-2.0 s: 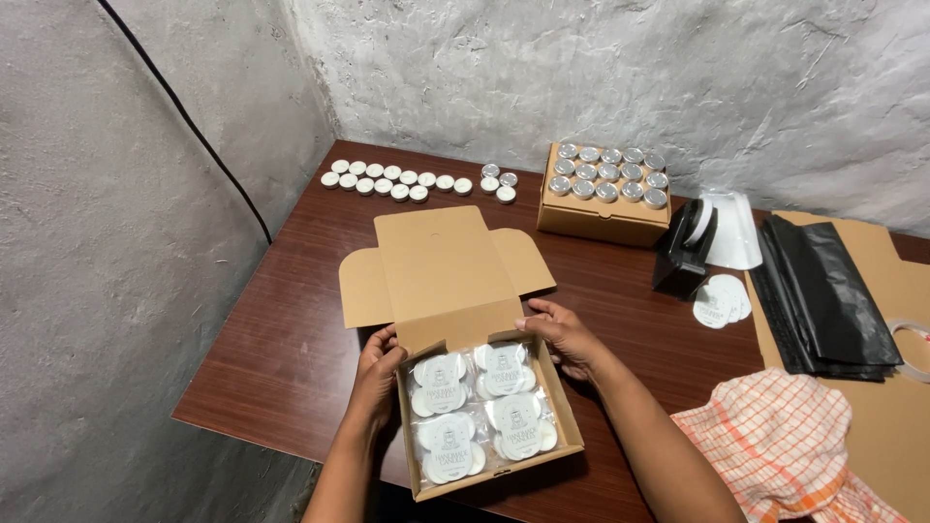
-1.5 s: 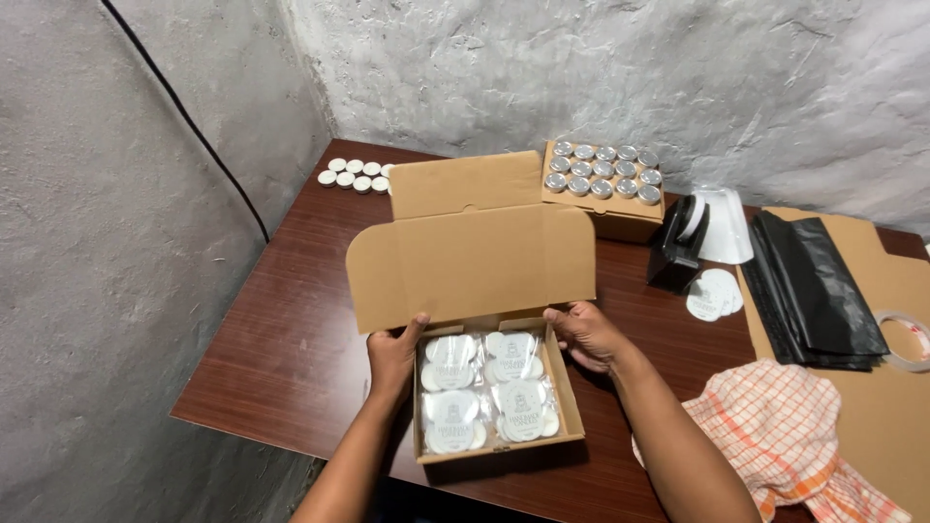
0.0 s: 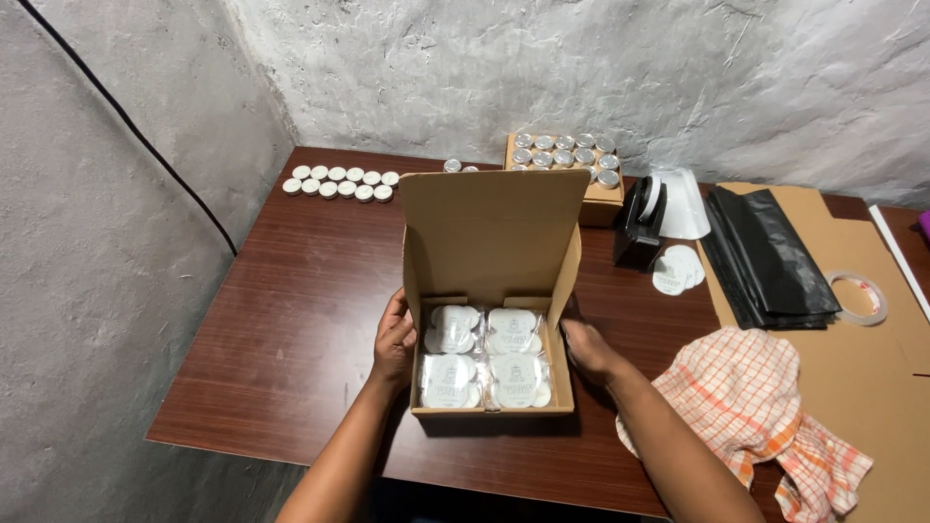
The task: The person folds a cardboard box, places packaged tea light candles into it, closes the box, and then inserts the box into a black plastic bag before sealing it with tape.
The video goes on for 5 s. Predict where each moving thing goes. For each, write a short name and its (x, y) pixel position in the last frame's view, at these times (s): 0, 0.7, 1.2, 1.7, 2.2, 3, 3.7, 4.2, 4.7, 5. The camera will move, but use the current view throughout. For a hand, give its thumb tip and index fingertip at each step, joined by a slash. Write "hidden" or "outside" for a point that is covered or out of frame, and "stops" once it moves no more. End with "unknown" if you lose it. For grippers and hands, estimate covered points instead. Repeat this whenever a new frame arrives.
cardboard box of packaged candles: (490, 334) (496, 351) (502, 359) (504, 364) (500, 347) (509, 346) (536, 315) (550, 289) stops
left hand: (411, 312)/(415, 280) (414, 337)/(422, 289) (414, 340)/(427, 315) (414, 446)/(422, 367) (420, 402)/(409, 356) (446, 414)/(447, 381) (469, 366)/(475, 342) (481, 336)/(486, 313) stops
right hand: (556, 353)/(549, 344) (567, 335)/(549, 300) (573, 333)/(548, 305) (601, 443)/(572, 360) (572, 402)/(581, 346) (568, 420)/(567, 380) (580, 379)/(578, 348) (585, 348)/(582, 320) stops

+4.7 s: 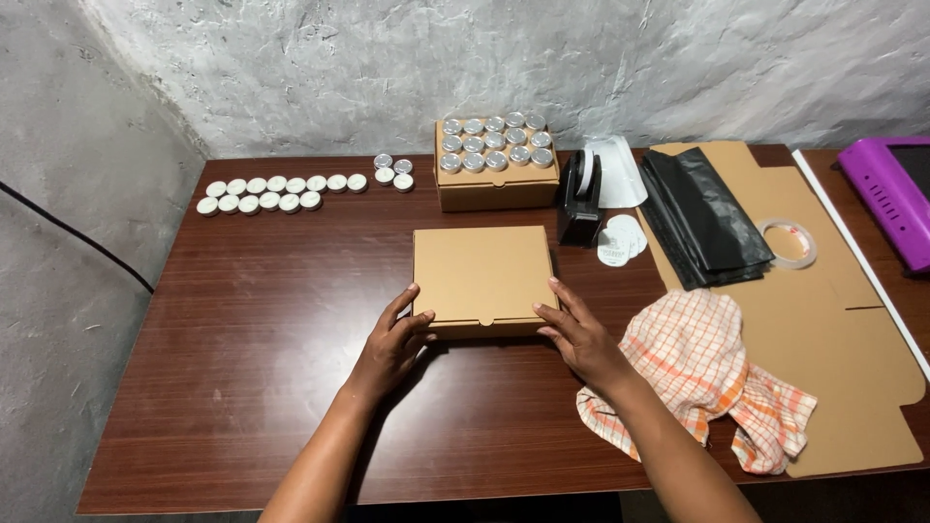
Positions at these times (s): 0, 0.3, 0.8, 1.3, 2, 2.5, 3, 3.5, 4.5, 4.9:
black plastic mailer bag: (706, 214) (706, 214) (706, 214) (706, 214) (704, 194) (591, 189) (431, 291) (446, 278) (435, 298) (391, 316)
left hand: (433, 336)/(433, 315) (433, 339)/(434, 319) (426, 339)/(417, 297) (427, 345)/(410, 291) (427, 345)/(410, 294) (424, 347)/(416, 316) (434, 327)/(420, 295) (375, 328)/(370, 305) (382, 327)/(373, 304) (290, 329)/(283, 315)
right hand: (539, 332)/(531, 311) (537, 332)/(529, 311) (568, 314)/(568, 279) (680, 247)/(706, 232) (750, 231)/(751, 230) (640, 273)/(655, 267) (473, 369)/(484, 364) (550, 291)/(569, 273) (480, 354)/(474, 324) (520, 320)/(516, 317)

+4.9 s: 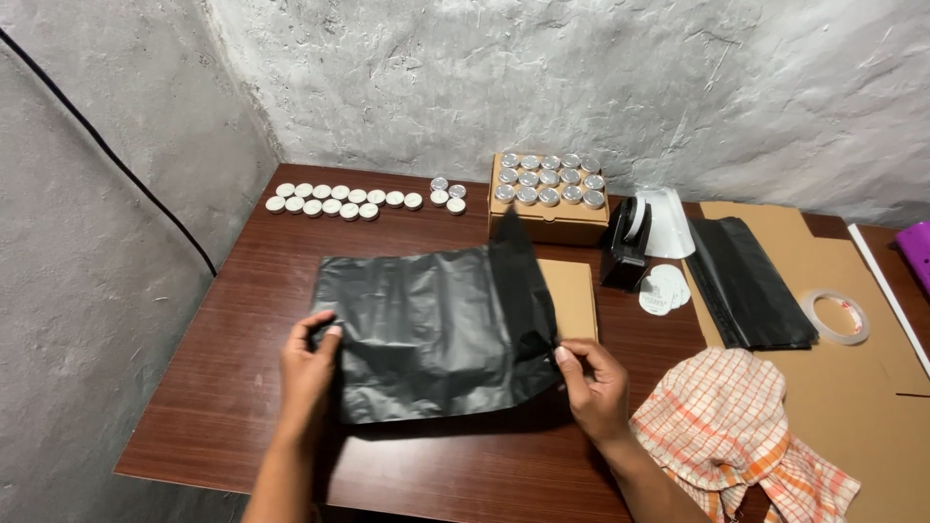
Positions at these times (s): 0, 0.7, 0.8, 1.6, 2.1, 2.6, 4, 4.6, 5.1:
cardboard box of packaged candles: (571, 301) (571, 301) (571, 301) (533, 307) (564, 335) (553, 346) (547, 337) (548, 335) (536, 335)
black plastic mailer bag: (436, 331) (324, 363) (321, 357) (318, 329) (327, 334) (350, 332) (358, 339) (361, 334) (358, 329)
left hand: (336, 330)/(331, 315) (449, 394)/(416, 357) (432, 394)/(418, 361) (420, 349)/(416, 343) (426, 350)/(422, 324) (453, 350)/(446, 347) (447, 349)/(450, 322) (450, 351)/(448, 310) (431, 355)/(431, 321)
right hand: (561, 354)/(557, 350) (469, 405)/(472, 402) (509, 344)/(523, 359) (559, 300)/(566, 304) (590, 319)/(593, 317) (593, 330)/(592, 313) (600, 335)/(600, 297) (598, 332)/(600, 311) (578, 341)/(599, 320)

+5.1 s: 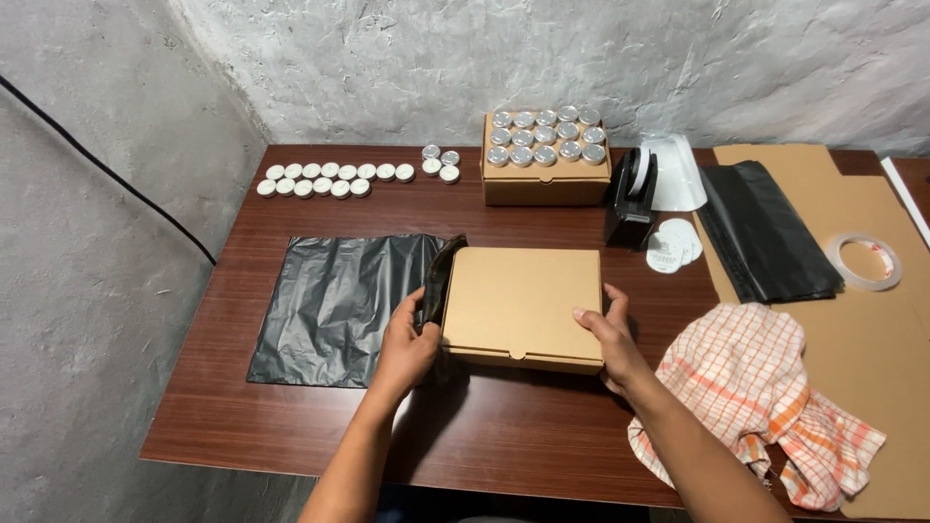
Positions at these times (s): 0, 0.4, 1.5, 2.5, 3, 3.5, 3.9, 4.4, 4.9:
cardboard box of packaged candles: (525, 308) (527, 307) (531, 314) (550, 311) (550, 303) (561, 308) (564, 309) (561, 309) (519, 344)
black plastic mailer bag: (352, 311) (351, 309) (364, 322) (394, 319) (391, 305) (408, 301) (418, 308) (423, 292) (394, 295)
left hand: (429, 332)/(428, 297) (438, 281)/(454, 267) (490, 309)/(486, 263) (524, 299)/(496, 255) (493, 296)/(473, 250) (529, 305)/(499, 254) (510, 310)/(520, 284) (457, 346)/(425, 323) (415, 348)/(385, 336)
right hand: (576, 309)/(600, 285) (580, 310)/(602, 286) (570, 313)/(586, 291) (559, 321)/(581, 290) (577, 311)/(594, 286) (563, 317)/(586, 288) (561, 317)/(585, 293) (562, 320)/(588, 293) (521, 357)/(553, 324)

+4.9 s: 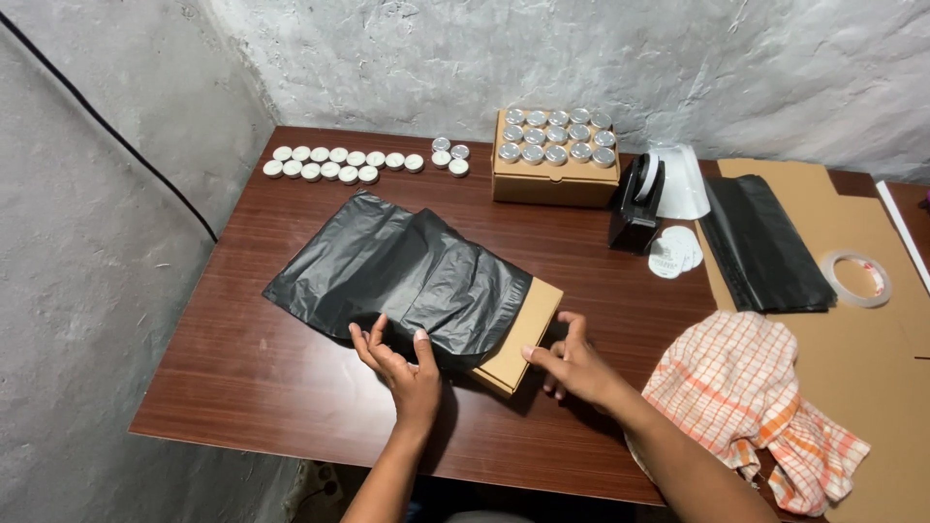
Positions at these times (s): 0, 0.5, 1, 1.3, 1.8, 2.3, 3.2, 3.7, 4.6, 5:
cardboard box of packaged candles: (523, 337) (517, 336) (493, 392) (495, 397) (446, 434) hidden hidden hidden hidden hidden
black plastic mailer bag: (401, 282) (393, 284) (430, 283) (427, 287) (441, 308) (440, 308) (452, 327) (455, 346) stops
left hand: (419, 335)/(389, 322) (514, 412)/(416, 356) (480, 437)/(404, 354) (477, 441)/(414, 358) (451, 435)/(411, 391) (440, 434)/(393, 354) (467, 417)/(390, 354) (425, 415)/(401, 384) (443, 414)/(403, 383) (442, 444)/(420, 396)
right hand: (524, 350)/(556, 320) (525, 276)/(501, 248) (548, 406)/(517, 300) (542, 404)/(522, 313) (534, 404)/(530, 343) (528, 398)/(516, 300) (521, 393)/(519, 294) (526, 372)/(531, 335) (517, 367)/(524, 313) (520, 362)/(521, 310)

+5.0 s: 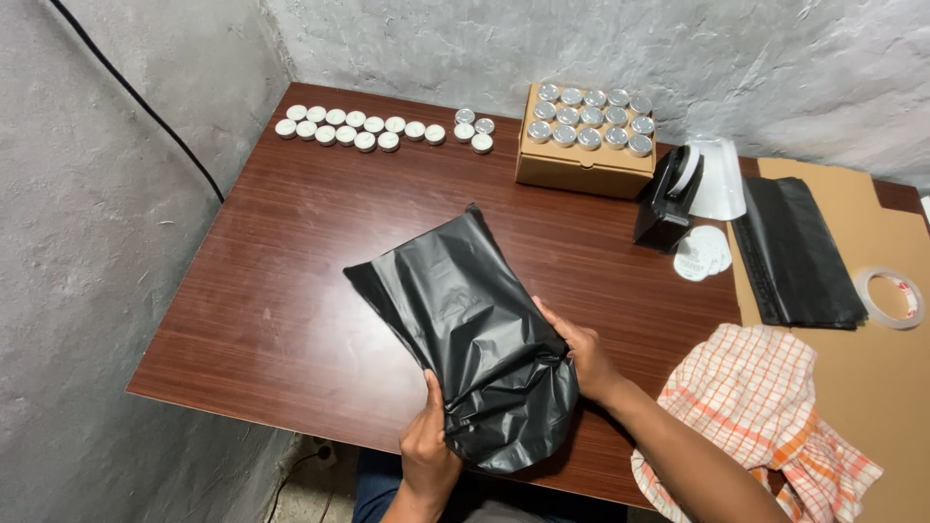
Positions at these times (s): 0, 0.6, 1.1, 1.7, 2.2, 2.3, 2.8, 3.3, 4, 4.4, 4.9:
black plastic mailer bag: (469, 338) (507, 325) (517, 328) (497, 305) (504, 326) (499, 330) (504, 325) (546, 262) (587, 285) (594, 308) (585, 310)
left hand: (447, 434)/(427, 381) (422, 341)/(421, 325) (475, 277)/(483, 236) (462, 313)/(418, 267) (474, 364)/(421, 313) (463, 338)/(424, 305) (469, 311)/(444, 287) (506, 309)/(471, 246) (530, 342)/(498, 272) (490, 286)/(479, 246) (480, 282)/(472, 236)
right hand: (532, 355)/(539, 301) (617, 299)/(612, 280) (643, 305)/(649, 265) (603, 291)/(654, 265) (640, 264)/(624, 270) (600, 292)/(583, 291) (552, 324)/(551, 305) (579, 323)/(603, 273) (637, 350)/(703, 290) (732, 299)/(722, 298) (743, 301)/(719, 261)

